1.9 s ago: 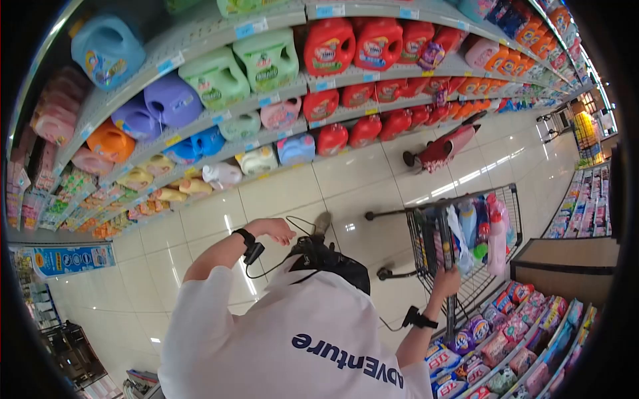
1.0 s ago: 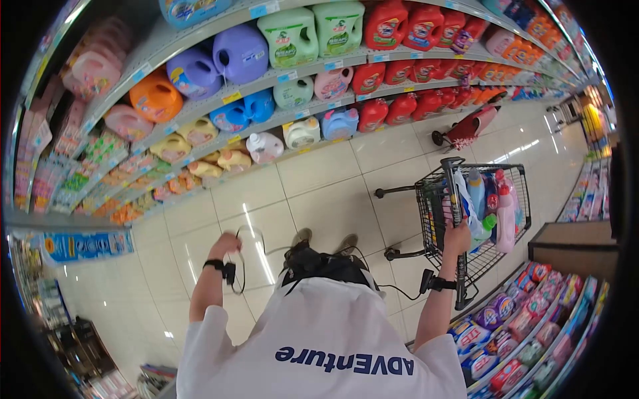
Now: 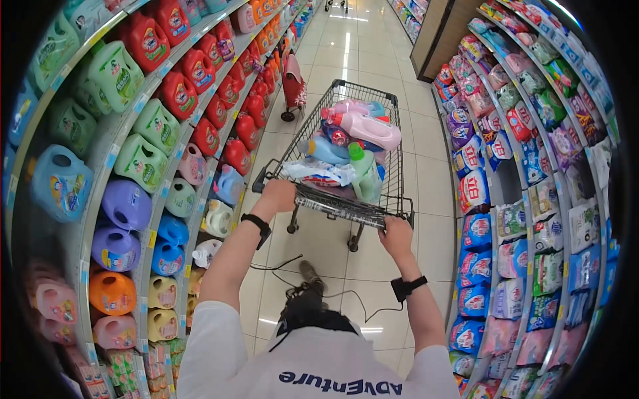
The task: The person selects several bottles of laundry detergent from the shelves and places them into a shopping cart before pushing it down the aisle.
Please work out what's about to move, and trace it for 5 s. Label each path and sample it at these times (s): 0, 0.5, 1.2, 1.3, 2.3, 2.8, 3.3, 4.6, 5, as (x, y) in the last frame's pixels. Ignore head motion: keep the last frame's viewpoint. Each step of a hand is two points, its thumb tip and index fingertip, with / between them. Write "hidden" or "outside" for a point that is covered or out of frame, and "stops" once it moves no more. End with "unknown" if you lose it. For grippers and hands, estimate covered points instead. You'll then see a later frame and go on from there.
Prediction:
metal shopping cart: (347, 155) (339, 177) (345, 166) (347, 163) (378, 77) (381, 49) (382, 33) (364, 9) (360, 5)
left hand: (290, 202)/(291, 195) (279, 251)/(277, 245) (283, 245)/(281, 240) (286, 239)/(283, 234) (338, 118)/(334, 117) (356, 78)/(353, 78) (365, 55)/(362, 55) (355, 21)/(354, 22) (350, 14)/(349, 15)
right hand: (382, 229)/(388, 224) (372, 273)/(376, 268) (375, 268)/(379, 269) (377, 262)/(380, 262) (404, 139)/(407, 135) (411, 92)/(413, 91) (411, 67)/(413, 66) (390, 27)/(391, 27) (383, 21)/(384, 20)

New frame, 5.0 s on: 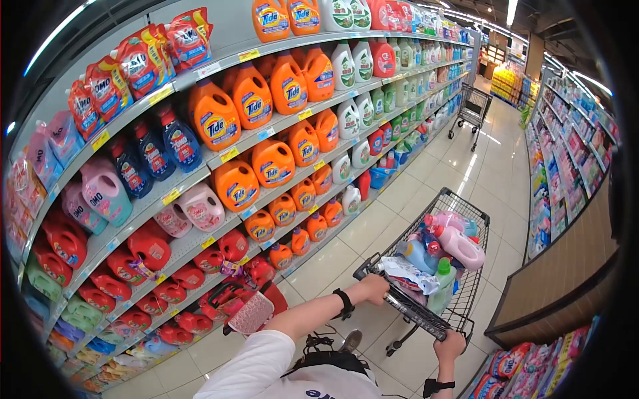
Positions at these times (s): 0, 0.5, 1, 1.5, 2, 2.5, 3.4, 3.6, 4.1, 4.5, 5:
metal shopping cart: (435, 264) (444, 236) (446, 217) (449, 203) (458, 184) (464, 172) (467, 149) (468, 146) (468, 136) (468, 130) (468, 127)
left hand: (378, 299)/(378, 295) (398, 263)/(398, 259) (398, 235)/(395, 232) (406, 211)/(403, 210) (425, 190)/(416, 187) (436, 174)/(428, 172) (448, 148)/(441, 148) (449, 143)/(442, 143) (453, 131)/(447, 131) (453, 125)/(448, 125) (452, 121)/(450, 122)
right hand: (442, 339)/(446, 339) (455, 303)/(458, 302) (452, 283)/(455, 281) (455, 264)/(458, 262) (467, 232)/(469, 230) (473, 210)/(477, 209) (482, 180)/(484, 179) (482, 173)/(484, 172) (482, 157)/(483, 157) (481, 149)/(483, 147) (481, 142)/(483, 142)

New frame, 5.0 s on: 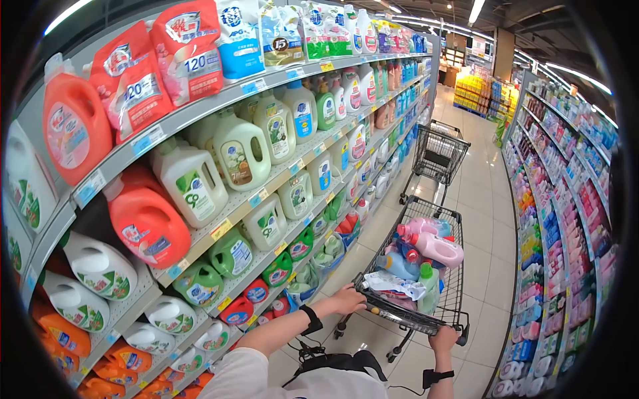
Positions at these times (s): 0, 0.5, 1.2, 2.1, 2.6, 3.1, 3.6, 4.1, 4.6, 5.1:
metal shopping cart: (419, 267) (420, 249) (420, 242) stops
pale green detergent jug with brown label: (241, 153) (241, 153) (236, 153) (361, 192) (443, 218) (443, 255) (446, 269) stops
white detergent jug with green cap and label: (191, 185) (191, 185) (191, 185) (191, 185) (191, 185) (191, 185) (191, 185) (191, 185) (190, 183) (228, 187)
left hand: (365, 308)/(362, 303) (368, 289)/(374, 284) (293, 266)/(291, 259) (290, 257)/(293, 252) (319, 256)/(320, 255) (336, 256)/(336, 257) (335, 264)/(335, 263) (296, 281)/(296, 279) (251, 326)/(252, 325) (253, 315)/(255, 315)
right hand: (434, 335)/(438, 332) (402, 296)/(408, 288) (258, 150)/(265, 135) (362, 188)/(369, 175) (441, 222)/(444, 223) (435, 266)/(439, 263) (442, 280)/(448, 280) (362, 236)/(352, 227) (198, 172)/(200, 168) (227, 172)/(235, 183)

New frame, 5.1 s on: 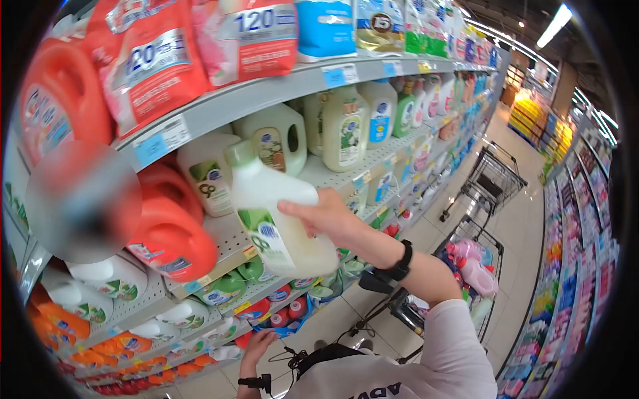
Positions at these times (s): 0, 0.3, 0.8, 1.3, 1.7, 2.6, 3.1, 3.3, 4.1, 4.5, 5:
metal shopping cart: (459, 279) (459, 279) (459, 279) (459, 279) (459, 279) (459, 279) (460, 295) (457, 290) (435, 334) (423, 362) outside
white detergent jug with green cap and label: (282, 217) (385, 250) (530, 236) (494, 238) (483, 250) (466, 251) stops
left hand: (273, 334)/(275, 332) (299, 318)/(301, 316) (334, 317)/(334, 316) (344, 328)/(341, 327) (348, 329)/(345, 330) (398, 304)/(400, 298) (412, 335)/(415, 323) (410, 335)/(414, 322) (384, 395)/(387, 389) outside outside
right hand: (285, 202)/(292, 213) (399, 253)/(397, 249) (530, 237)/(532, 240) (492, 246)/(497, 245) (478, 260)/(481, 258) (526, 288)/(526, 286) (459, 371)/(473, 360) (459, 368)/(464, 368) outside outside outside

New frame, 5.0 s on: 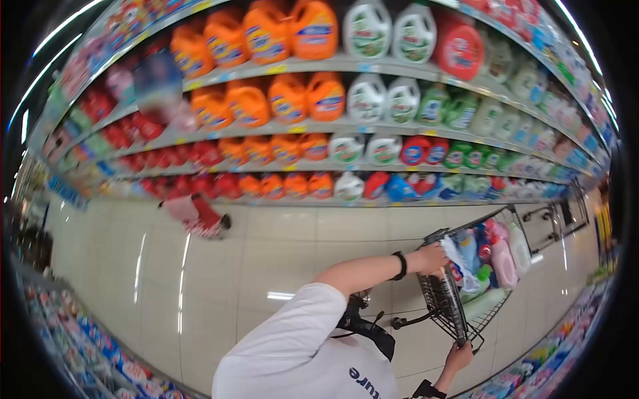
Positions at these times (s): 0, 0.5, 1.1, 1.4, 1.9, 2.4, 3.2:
metal shopping cart: (477, 274) (448, 286) (379, 321) (339, 335) (269, 362) (217, 379) (171, 388)
left hand: (439, 280)/(443, 263) (375, 314)/(377, 298) (243, 347)/(247, 332) (189, 351)/(193, 335) (135, 348)/(135, 336) (109, 342)/(110, 332) (87, 338)/(89, 332)
right hand: (457, 344)/(462, 345) (409, 384)/(413, 387) outside outside outside (133, 395)/(131, 395) (101, 378)/(100, 379)

